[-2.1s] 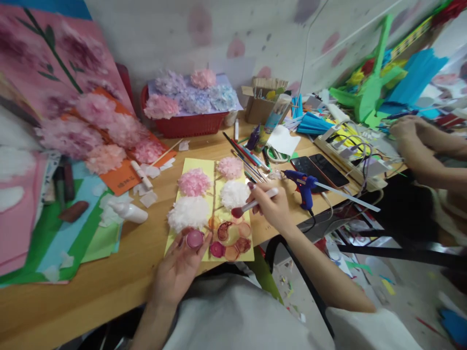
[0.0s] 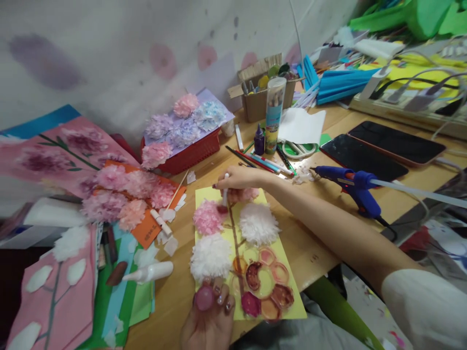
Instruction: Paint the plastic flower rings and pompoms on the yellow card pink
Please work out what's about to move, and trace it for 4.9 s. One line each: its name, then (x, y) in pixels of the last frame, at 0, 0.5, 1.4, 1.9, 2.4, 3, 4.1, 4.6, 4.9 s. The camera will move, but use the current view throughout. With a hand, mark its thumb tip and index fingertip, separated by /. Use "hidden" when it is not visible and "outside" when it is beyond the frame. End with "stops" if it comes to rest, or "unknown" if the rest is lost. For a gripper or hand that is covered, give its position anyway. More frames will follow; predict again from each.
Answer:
white-handled makeup brush: (225, 193) (231, 205) (200, 197) (197, 186) (193, 192) (196, 191) (205, 221) (205, 217) (205, 215)
small round pink pigment pot: (204, 297) (206, 297) (216, 286) (218, 286) (218, 287) (218, 287) (212, 287) stops
left hand: (195, 298)/(204, 287) (194, 299)/(201, 285) (211, 289)/(204, 282) (212, 287)/(205, 281) unknown
right hand: (213, 191)/(224, 196) (212, 201)/(226, 204) (185, 186)/(197, 194) (181, 171)/(191, 183) (177, 188)/(190, 195) (177, 186)/(194, 193) (188, 214)/(209, 216) unknown

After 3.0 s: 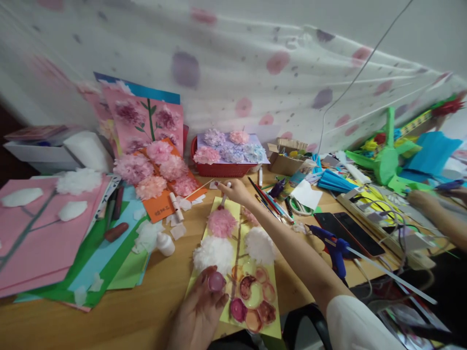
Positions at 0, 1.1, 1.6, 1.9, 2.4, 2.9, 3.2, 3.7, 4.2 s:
white-handled makeup brush: (225, 196) (230, 221) (231, 219) (231, 217) (232, 215) (235, 209) (240, 207) (238, 208) (237, 224)
right hand: (214, 185)/(222, 197) (222, 209)/(233, 220) unknown

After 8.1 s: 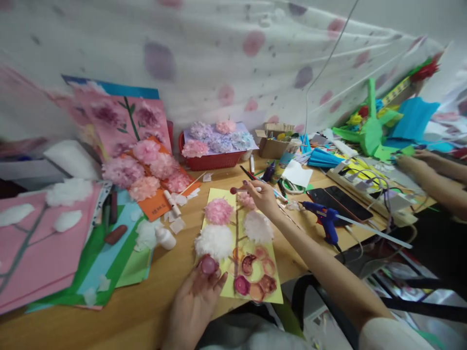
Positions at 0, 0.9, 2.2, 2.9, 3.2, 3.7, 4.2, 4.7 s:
white-handled makeup brush: (246, 190) (276, 246) (244, 207) (240, 215) (272, 212) (265, 243) (265, 239) (210, 212)
right hand: (242, 180)/(241, 191) (266, 235)/(274, 253) (239, 210)/(240, 221) (234, 209)/(235, 219) (270, 196)/(269, 213) (261, 227)/(274, 249) (260, 220)/(266, 242) (202, 203)/(218, 216)

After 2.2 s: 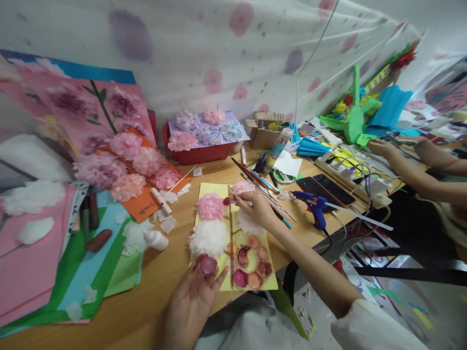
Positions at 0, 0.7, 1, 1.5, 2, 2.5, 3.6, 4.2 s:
white-handled makeup brush: (238, 201) (234, 210) (267, 206) (261, 236) (260, 232) (203, 209) (193, 197) (200, 174)
right hand: (233, 205)/(234, 216) (228, 204)/(229, 214) (264, 189)/(263, 206) (256, 221)/(269, 241) (255, 214)/(261, 235) (194, 200)/(211, 213) (183, 197)/(198, 203) (189, 174)/(197, 183)

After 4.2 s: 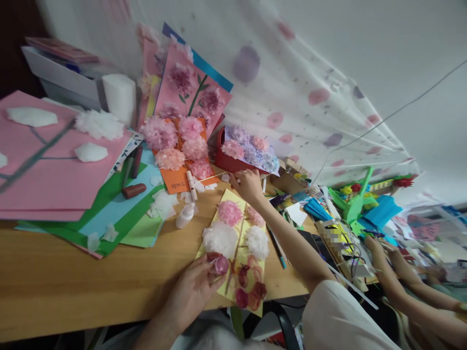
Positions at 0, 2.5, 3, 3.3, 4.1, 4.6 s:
white-handled makeup brush: (237, 182) (279, 255) (288, 244) (291, 266) (283, 270) (288, 273)
small round pink pigment pot: (220, 265) (211, 259) (223, 252) (197, 261) (235, 260) (248, 261)
left hand: (214, 263)/(210, 258) (207, 257)/(210, 251) (221, 252)/(217, 247) (203, 272)/(190, 255) (238, 265)/(225, 251) (247, 263)/(240, 251)
right hand: (230, 177)/(230, 187) (279, 258)/(275, 254) (287, 245)/(284, 245) (292, 265)/(287, 261) (275, 271)/(272, 264) (277, 274)/(273, 267)

